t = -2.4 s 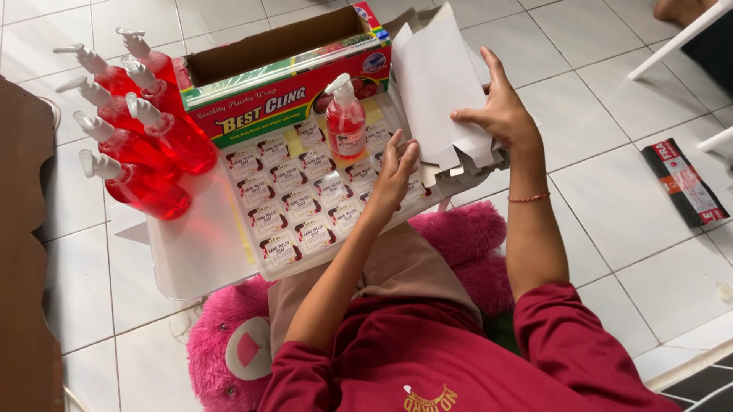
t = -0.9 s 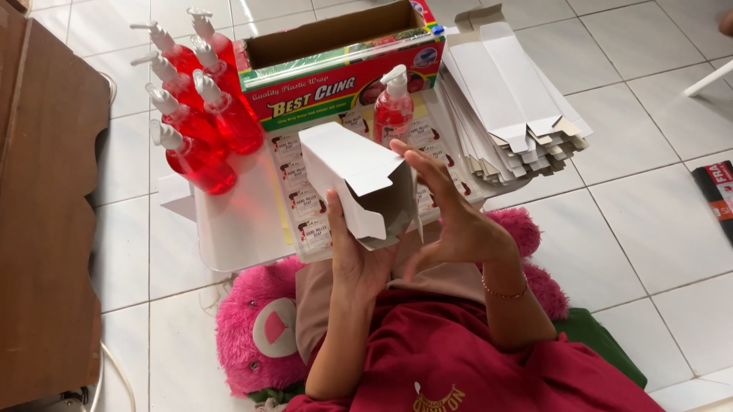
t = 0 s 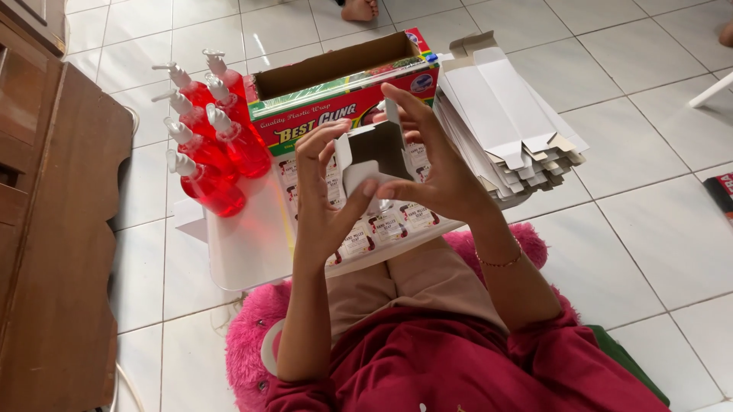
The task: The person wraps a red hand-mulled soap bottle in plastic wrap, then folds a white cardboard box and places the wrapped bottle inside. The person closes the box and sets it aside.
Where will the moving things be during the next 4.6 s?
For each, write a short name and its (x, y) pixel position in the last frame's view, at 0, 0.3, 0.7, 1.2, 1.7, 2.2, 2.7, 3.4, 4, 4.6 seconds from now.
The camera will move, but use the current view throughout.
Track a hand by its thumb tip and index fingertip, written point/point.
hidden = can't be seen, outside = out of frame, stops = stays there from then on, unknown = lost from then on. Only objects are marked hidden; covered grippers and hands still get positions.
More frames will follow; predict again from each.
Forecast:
left hand: (376, 183)/(341, 129) (361, 176)/(338, 143) (375, 179)/(346, 142) (329, 171)/(327, 138) (340, 185)/(317, 161) (354, 180)/(354, 153) (359, 174)/(362, 160) (363, 178)/(366, 162) (378, 193)/(365, 151) (365, 191)/(362, 157)
right hand: (375, 203)/(389, 93) (370, 206)/(367, 107) (393, 192)/(361, 127) (369, 203)/(363, 142) (366, 200)/(359, 153) (371, 199)/(367, 155) (372, 199)/(373, 137) (371, 199)/(371, 138) (374, 193)/(376, 129) (373, 200)/(364, 153)

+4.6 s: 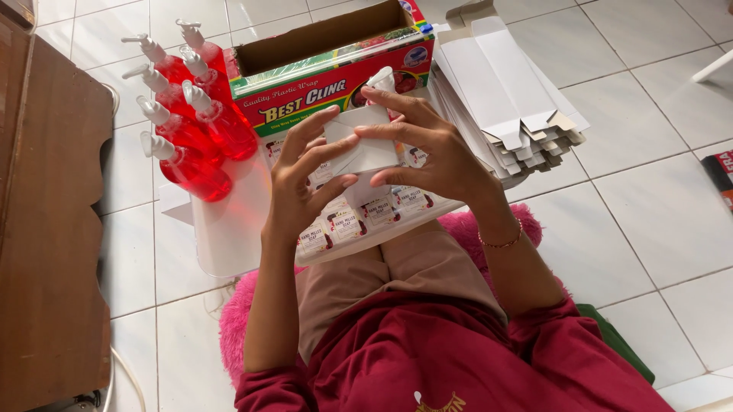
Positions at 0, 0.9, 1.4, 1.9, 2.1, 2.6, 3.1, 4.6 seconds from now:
white cardboard box: (362, 147) (358, 147) (352, 147) (313, 155) (349, 159) (358, 140) (354, 144) (346, 140)
left hand: (359, 174)/(355, 136) (356, 161)/(351, 151) (339, 159)/(335, 149) (213, 171)/(221, 153) (279, 179)/(296, 175) (333, 179)/(329, 155) (342, 183)/(319, 143) (347, 151)/(306, 122)
right hand: (368, 184)/(357, 132) (364, 169)/(360, 151) (373, 181)/(361, 123) (452, 132)/(441, 111) (399, 181)/(410, 133) (363, 186)/(374, 126) (359, 181)/(366, 138) (355, 147)/(374, 113)

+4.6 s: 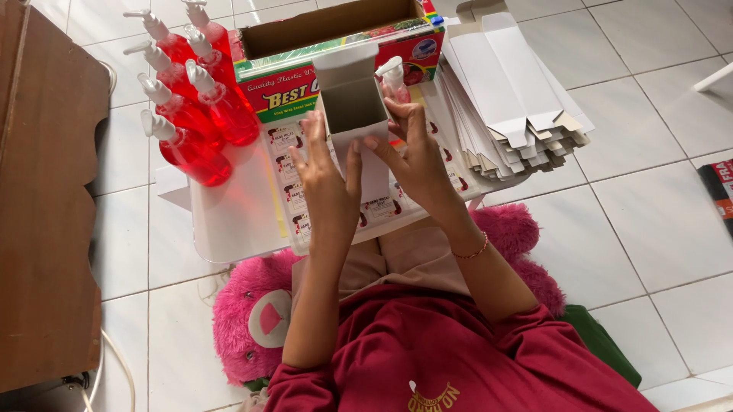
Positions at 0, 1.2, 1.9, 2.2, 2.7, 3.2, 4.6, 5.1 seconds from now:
white cardboard box: (357, 133) (359, 141) (355, 133) (350, 116) (347, 117) (352, 130) stops
plastic-wrapped red soap pump bottle: (394, 101) (394, 101) (394, 101) (398, 96) outside (351, 11) (339, 106) (341, 119)
left hand: (358, 144)/(317, 111) (357, 118)/(334, 85) (377, 149)/(320, 78) (373, 135)/(316, 59) (369, 133)/(315, 61) (367, 128)/(321, 78) (368, 134)/(319, 67) (368, 136)/(317, 68)
right hand: (366, 140)/(388, 107) (373, 117)/(363, 85) (387, 105)/(404, 39) (380, 128)/(396, 50) (407, 8)/outside (345, 42)/outside (322, 92)/(331, 94) (342, 111)/(340, 112)

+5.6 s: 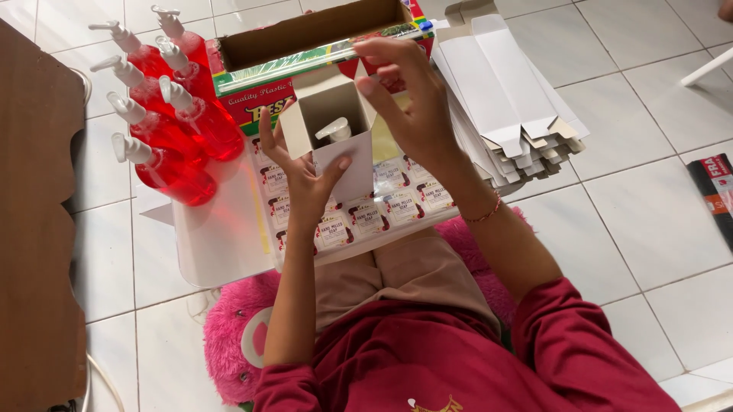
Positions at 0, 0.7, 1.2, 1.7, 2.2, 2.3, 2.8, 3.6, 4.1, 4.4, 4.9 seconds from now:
white cardboard box: (338, 143) (344, 145) (346, 147) (345, 144) (338, 125) (335, 116) (332, 118) stops
left hand: (350, 160)/(264, 117) (352, 149)/(334, 128) (353, 155)/(336, 130) (354, 155)/(335, 135) (344, 151)/(331, 124) (333, 153)/(313, 118) (343, 152)/(284, 108) (342, 146)/(316, 111) (325, 141)/(330, 123) (322, 140)/(330, 126) (316, 139)/(331, 129)
right hand: (356, 84)/(359, 52) (356, 149)/(343, 117) (358, 155)/(348, 125) (358, 150)/(348, 124) (354, 150)/(343, 119) (362, 141)/(352, 97) (342, 103)/(360, 22) (339, 149)/(332, 133) (343, 144)/(338, 130) (346, 146)/(342, 132) (357, 146)/(355, 133)

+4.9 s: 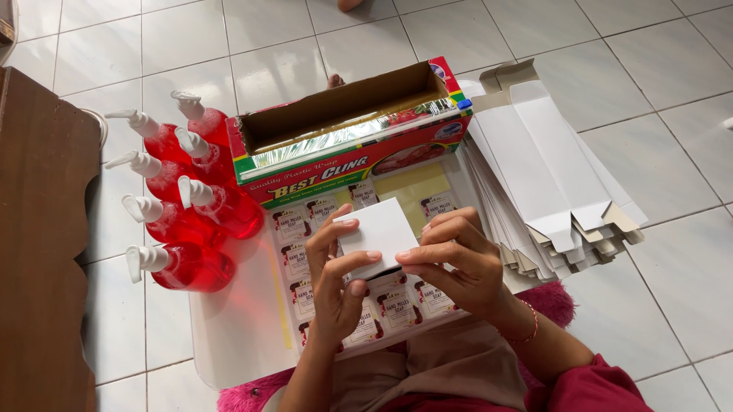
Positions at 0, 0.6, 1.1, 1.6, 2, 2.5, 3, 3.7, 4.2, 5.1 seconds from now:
left hand: (363, 277)/(377, 256) (347, 285)/(374, 241) (364, 269)/(378, 243) (364, 271)/(378, 245) (364, 277)/(382, 259) (381, 283)/(381, 274) (372, 281)/(381, 272) (372, 282)/(350, 267) (367, 280)/(357, 273) (375, 285)/(375, 269)
right hand: (405, 269)/(404, 260) (398, 276)/(397, 264) (400, 277)/(399, 266) (396, 289)/(396, 269) (396, 279)/(399, 270) (382, 283)/(398, 269) (396, 278)/(399, 274) (372, 287)/(376, 277) (370, 276)/(378, 277) (380, 279)/(384, 267)

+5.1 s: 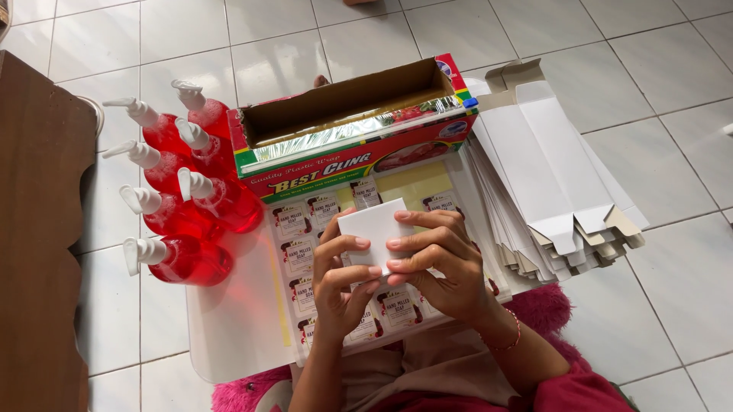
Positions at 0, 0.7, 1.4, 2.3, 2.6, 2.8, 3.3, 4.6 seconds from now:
left hand: (378, 283)/(378, 268) (369, 273)/(331, 218) (375, 277)/(347, 236) (380, 281)/(357, 239) (382, 280)/(359, 244) (385, 290)/(357, 241) (384, 281)/(339, 221) (338, 253)/(347, 215)
right hand: (383, 278)/(387, 266) (385, 270)/(405, 203) (385, 280)/(390, 267) (384, 286)/(387, 263) (383, 287)/(391, 256) (383, 292)/(399, 227) (394, 278)/(413, 205) (418, 219)/(388, 195)

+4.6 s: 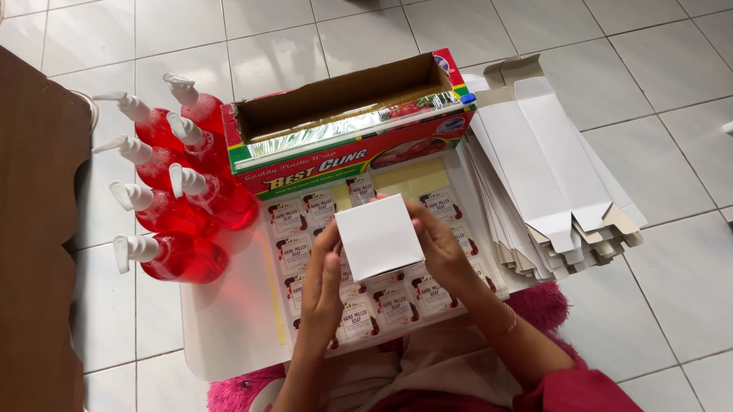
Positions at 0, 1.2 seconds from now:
left hand: (335, 257)/(343, 218) (335, 235)/(352, 244)
right hand: (415, 223)/(385, 199) (404, 216)/(385, 216)

